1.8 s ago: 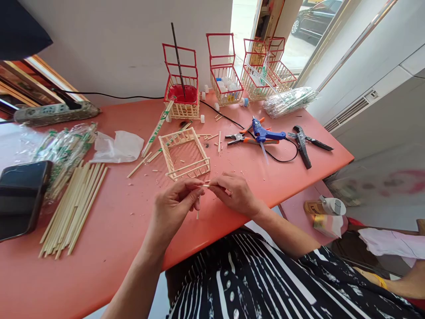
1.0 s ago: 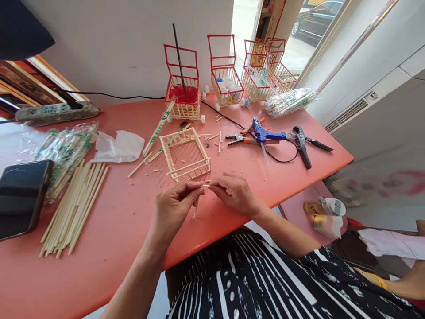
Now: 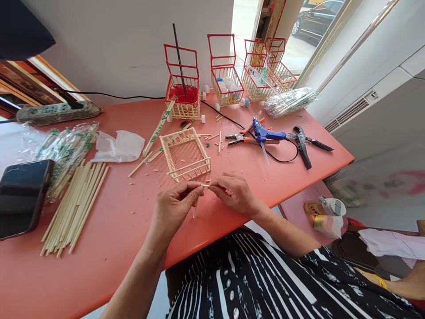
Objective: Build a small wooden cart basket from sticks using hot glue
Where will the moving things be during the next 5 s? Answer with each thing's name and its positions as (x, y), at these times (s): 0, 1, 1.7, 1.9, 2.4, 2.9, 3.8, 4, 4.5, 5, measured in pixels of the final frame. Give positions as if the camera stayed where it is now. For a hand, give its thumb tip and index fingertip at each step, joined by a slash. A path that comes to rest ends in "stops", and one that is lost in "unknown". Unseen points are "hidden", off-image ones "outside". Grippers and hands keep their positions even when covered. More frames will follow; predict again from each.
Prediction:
left hand: (202, 187)/(204, 188) (201, 187)/(202, 189) (201, 187)/(203, 189) (201, 187)/(204, 189) (202, 187)/(203, 188) (202, 187)/(201, 185) (199, 184)/(200, 179) (200, 185)/(200, 179) (201, 188)/(202, 186) (198, 185)/(202, 181)

